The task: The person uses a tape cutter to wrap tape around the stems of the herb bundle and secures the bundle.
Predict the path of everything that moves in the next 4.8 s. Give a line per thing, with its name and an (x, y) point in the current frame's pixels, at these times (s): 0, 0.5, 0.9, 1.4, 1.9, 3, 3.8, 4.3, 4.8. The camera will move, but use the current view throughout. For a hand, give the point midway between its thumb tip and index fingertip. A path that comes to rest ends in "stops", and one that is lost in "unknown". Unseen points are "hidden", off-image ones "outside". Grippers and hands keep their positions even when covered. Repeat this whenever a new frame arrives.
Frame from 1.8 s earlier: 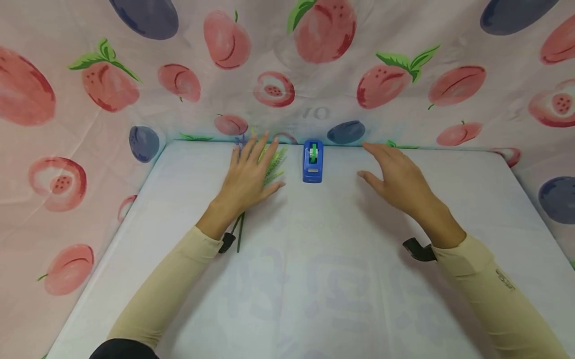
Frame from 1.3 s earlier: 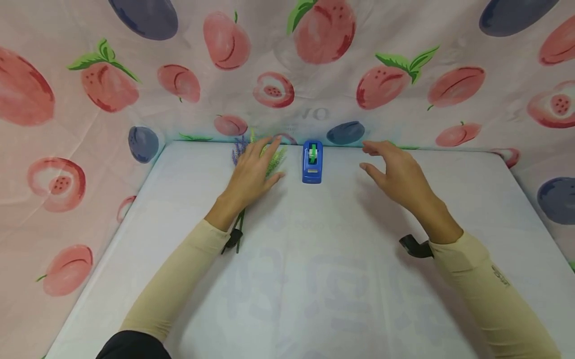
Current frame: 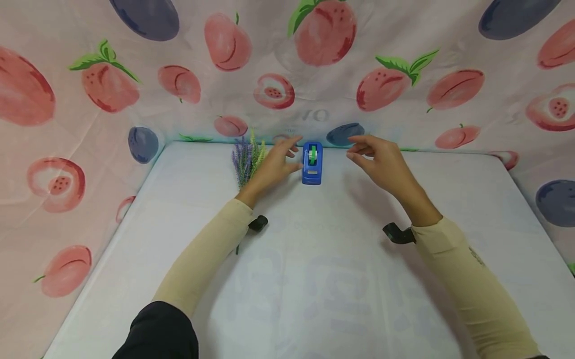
right hand: (349, 148) (346, 147) (338, 146) (326, 146) (309, 149) (315, 151) (316, 153) stops

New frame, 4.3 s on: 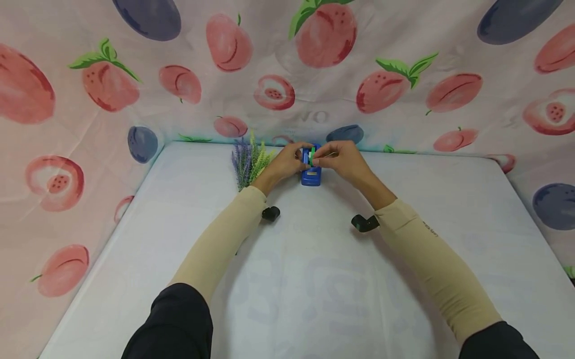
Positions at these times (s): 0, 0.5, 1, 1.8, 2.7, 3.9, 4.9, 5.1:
clear tape strip: hidden (312, 164) (312, 168) (311, 170) (313, 175) (314, 179) (313, 185) (313, 186)
right hand: (316, 159) (317, 157) (317, 165) (314, 172) (316, 175) (317, 187) (317, 195) (317, 199)

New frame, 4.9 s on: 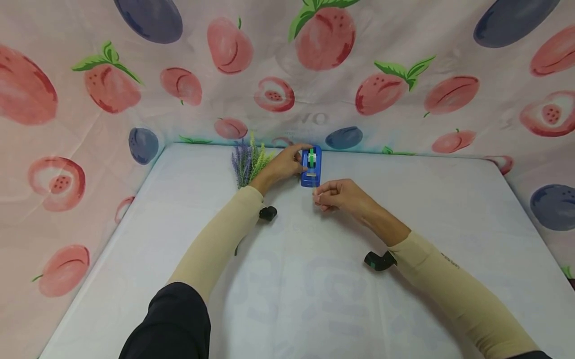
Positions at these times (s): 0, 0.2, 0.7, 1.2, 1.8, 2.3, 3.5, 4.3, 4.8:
clear tape strip: (313, 185) (313, 187) (312, 191) (311, 194) (311, 198) (311, 201) stops
left hand: (312, 158) (312, 158) (312, 157) (312, 158) (312, 158) (312, 158) (284, 161) (251, 185) (247, 206)
right hand: (317, 196) (317, 199) (314, 207) (314, 214) (313, 223) (313, 230) stops

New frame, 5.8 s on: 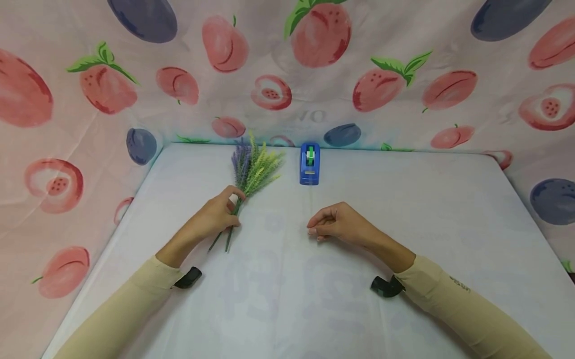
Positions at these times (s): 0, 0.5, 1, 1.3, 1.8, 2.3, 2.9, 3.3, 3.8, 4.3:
purple and green herb bundle: (248, 184) (249, 184) (251, 185) (251, 180) (281, 172) (304, 170) (326, 180) (335, 187) (340, 193) (345, 198)
left hand: (244, 208) (240, 208) (243, 211) (246, 215) (266, 211) (284, 208) (298, 206) (303, 208) (305, 212) (305, 215)

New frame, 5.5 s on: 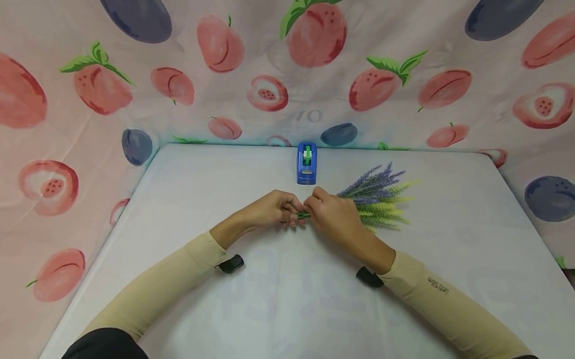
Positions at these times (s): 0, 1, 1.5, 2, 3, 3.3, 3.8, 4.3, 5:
purple and green herb bundle: (352, 201) (358, 202) (358, 202) (361, 203) (368, 208) stops
right hand: (308, 207) (309, 211) (309, 216) (313, 214) (317, 211) (316, 208) stops

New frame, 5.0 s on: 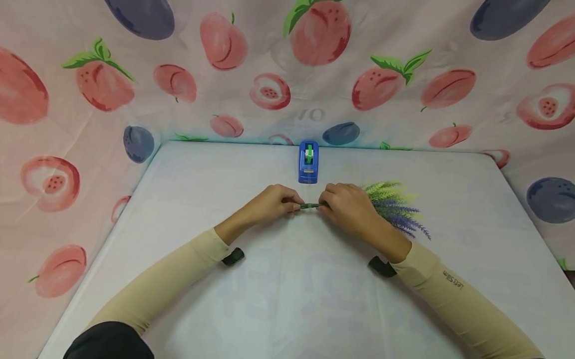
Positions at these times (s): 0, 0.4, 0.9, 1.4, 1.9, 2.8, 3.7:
purple and green herb bundle: (371, 206) (373, 207) (370, 205) (368, 197) (370, 195) (370, 197) (370, 191)
right hand: (322, 207) (320, 206) (321, 205) (320, 202) (322, 200) (320, 196) (321, 194)

